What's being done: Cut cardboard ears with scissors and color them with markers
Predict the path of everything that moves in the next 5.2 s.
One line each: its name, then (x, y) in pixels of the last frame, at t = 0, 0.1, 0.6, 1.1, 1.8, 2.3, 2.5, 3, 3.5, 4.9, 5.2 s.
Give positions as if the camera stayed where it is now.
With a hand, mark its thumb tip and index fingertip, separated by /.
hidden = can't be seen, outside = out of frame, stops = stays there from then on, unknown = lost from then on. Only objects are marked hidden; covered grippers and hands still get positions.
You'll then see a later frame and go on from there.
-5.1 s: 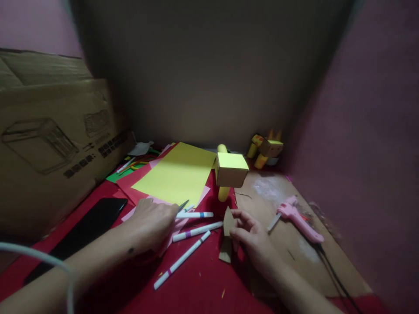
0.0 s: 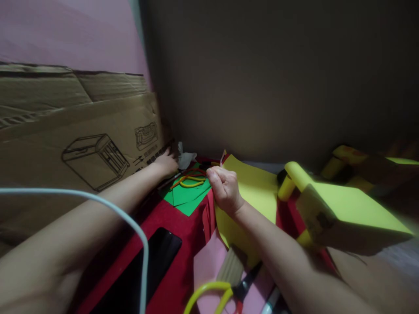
white marker with dark band: hidden hidden (174, 185) (174, 185) (174, 185) (174, 185) (174, 185) (174, 185) (174, 185) (171, 176) (167, 175)
right hand: (210, 171)/(219, 187) (210, 171)/(219, 188) (210, 172)/(219, 189) (210, 173)/(220, 190) (210, 175)/(219, 191) (211, 176)/(220, 191) (210, 176)/(220, 192) (210, 175)/(219, 191) (209, 176)/(219, 191) (204, 177)/(215, 193) (196, 186)/(204, 199)

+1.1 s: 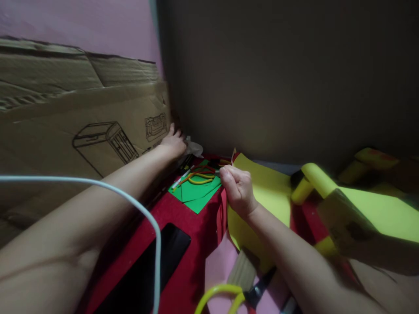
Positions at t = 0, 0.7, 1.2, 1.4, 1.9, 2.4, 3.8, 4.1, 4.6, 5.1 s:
white marker with teal band: hidden hidden hidden hidden hidden hidden (184, 173) (182, 171) (167, 141) (180, 140)
white marker with dark band: (181, 179) (181, 179) (181, 179) (181, 179) (181, 179) (181, 179) (181, 170) (177, 169) (130, 122) hidden
white marker cap: hidden hidden hidden hidden hidden hidden hidden hidden (177, 131) (196, 125)
stack of yellow, red and pink paper: (261, 202) (260, 202) (261, 202) (262, 202) (262, 202) (262, 201) (262, 200) (260, 202) (251, 209) (259, 213)
large flattened printed cardboard box: (92, 142) (91, 143) (90, 143) (90, 143) (90, 143) (90, 143) (90, 143) (90, 143) (90, 143) (107, 144)
left hand: (183, 147)/(185, 147) (182, 144)/(184, 145) (184, 153)/(183, 156) (190, 164)/(190, 160) (191, 165)/(193, 159) (193, 152)/(192, 146) (184, 179)/(182, 173) (179, 182)/(175, 177) (159, 154)/(153, 153) (157, 173)/(164, 159)
right hand: (223, 170)/(233, 188) (222, 171)/(232, 188) (223, 172)/(233, 189) (223, 172)/(233, 190) (222, 172)/(232, 189) (221, 172)/(232, 189) (216, 173)/(227, 191) (206, 182)/(214, 196) (194, 191)/(190, 192) (107, 134)/(121, 133)

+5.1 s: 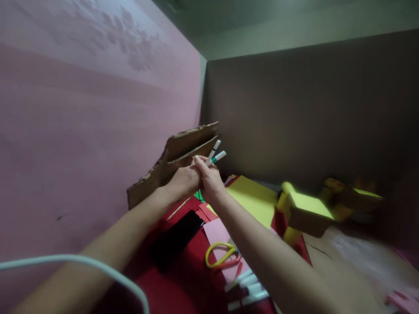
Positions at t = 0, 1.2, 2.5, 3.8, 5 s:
white marker with teal band: (215, 160) (256, 217) (267, 221) (261, 233) (296, 267)
white marker with dark band: (213, 153) (255, 208) (270, 216) (262, 228) (250, 256)
white marker cap: (222, 154) (259, 209) (271, 208) (265, 207) (282, 238)
large flattened printed cardboard box: (180, 158) (171, 157) (168, 159) (175, 162) (175, 162)
left hand: (202, 173)/(204, 168) (207, 181)/(207, 176) (185, 141)/(179, 139) (243, 196)/(239, 195) (261, 239)/(258, 240)
right hand: (197, 156)/(197, 155) (244, 211)/(241, 221) (254, 211)/(249, 218) (249, 220)/(237, 224) (292, 271)/(286, 264)

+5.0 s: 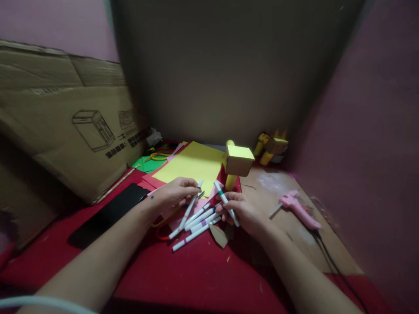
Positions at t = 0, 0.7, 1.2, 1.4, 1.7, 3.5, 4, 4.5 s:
white marker with teal band: (227, 203) (233, 197) (233, 208) (228, 203) (223, 207) (221, 217) (224, 217) (225, 217)
white marker cap: (217, 186) (222, 184) (226, 185) (231, 182) (229, 184) (206, 198) (210, 198) (211, 197)
large flattened printed cardboard box: (72, 129) (72, 129) (72, 129) (72, 129) (72, 129) hidden (61, 131) (60, 134)
left hand: (201, 192)/(199, 194) (203, 197)/(200, 197) (204, 192)/(203, 188) (211, 197)/(217, 185) (216, 207)/(229, 195) unknown
right hand: (223, 207)/(220, 204) (232, 204)/(228, 203) (227, 196)/(228, 202) (226, 193)/(225, 197) (224, 197)/(221, 197) (210, 209)/(213, 220) (212, 207)/(213, 216) (213, 206)/(213, 215)

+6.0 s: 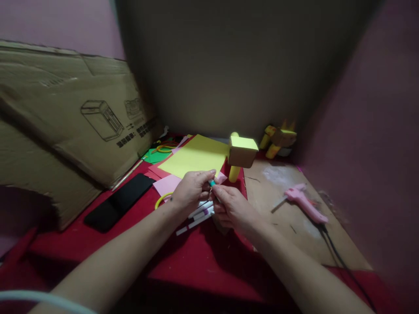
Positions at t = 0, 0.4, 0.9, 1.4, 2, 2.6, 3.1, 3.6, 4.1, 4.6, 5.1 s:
white marker with teal band: (218, 194) (224, 192) (222, 192) (227, 205) (229, 201) (236, 190) (209, 180) (185, 161) (191, 154) (200, 172) (198, 174)
ear-shaped cardboard cutout: hidden (229, 220) (229, 220) (229, 220) (229, 220) (229, 220) (230, 219) (221, 210) (225, 196) (228, 197) (238, 189)
left hand: (219, 171)/(216, 184) (220, 167)/(221, 181) (223, 174)/(215, 184) (221, 176)/(214, 186) (190, 161)/(183, 165) (210, 191)/(218, 175) (214, 184)/(214, 176) (182, 158)/(183, 157) (196, 148)/(198, 151) (212, 176)/(209, 176) (211, 177)/(214, 173)
right hand: (209, 183)/(213, 199) (215, 183)/(226, 200) (216, 185)/(227, 201) (215, 189)/(218, 204) (221, 191)/(220, 201) (239, 181)/(235, 187) (228, 212)/(226, 208) (222, 216)/(219, 216) (225, 206)/(221, 194) (226, 208)/(223, 194) (234, 195)/(237, 194)

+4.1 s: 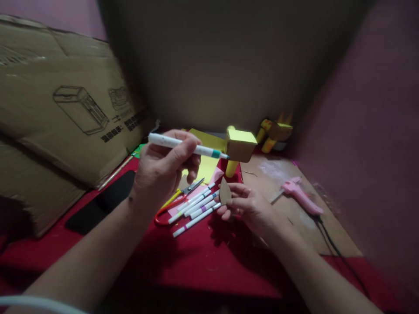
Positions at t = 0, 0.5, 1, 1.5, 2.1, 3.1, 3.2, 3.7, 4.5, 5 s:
white marker with teal band: (188, 147) (197, 167) (194, 169) (227, 206) (202, 205) (163, 220) (167, 221) (188, 234) (183, 243) (203, 237)
white marker cap: hidden hidden hidden (174, 182) (174, 182) (173, 171) (176, 170) (196, 188) (194, 199) (207, 197)
ear-shaped cardboard cutout: (225, 192) (227, 193) (237, 184) (257, 175) (227, 195) hidden hidden hidden hidden hidden
left hand: (194, 139)/(196, 144) (210, 171)/(206, 171) (209, 172)/(213, 168) (223, 216)/(236, 207) (200, 210)/(212, 194) (171, 221)/(176, 204) (174, 225)/(180, 206) (190, 235)/(201, 224) (187, 237)/(202, 226) (183, 227)/(194, 209)
right hand: (224, 202)/(219, 189) (225, 204)/(220, 190) (233, 191)/(236, 189) (256, 178)/(256, 179) (227, 197)/(227, 202) (174, 174)/(176, 180) (179, 173)/(177, 176) (196, 184)/(197, 178) (191, 197)/(200, 193) (206, 193)/(209, 191)

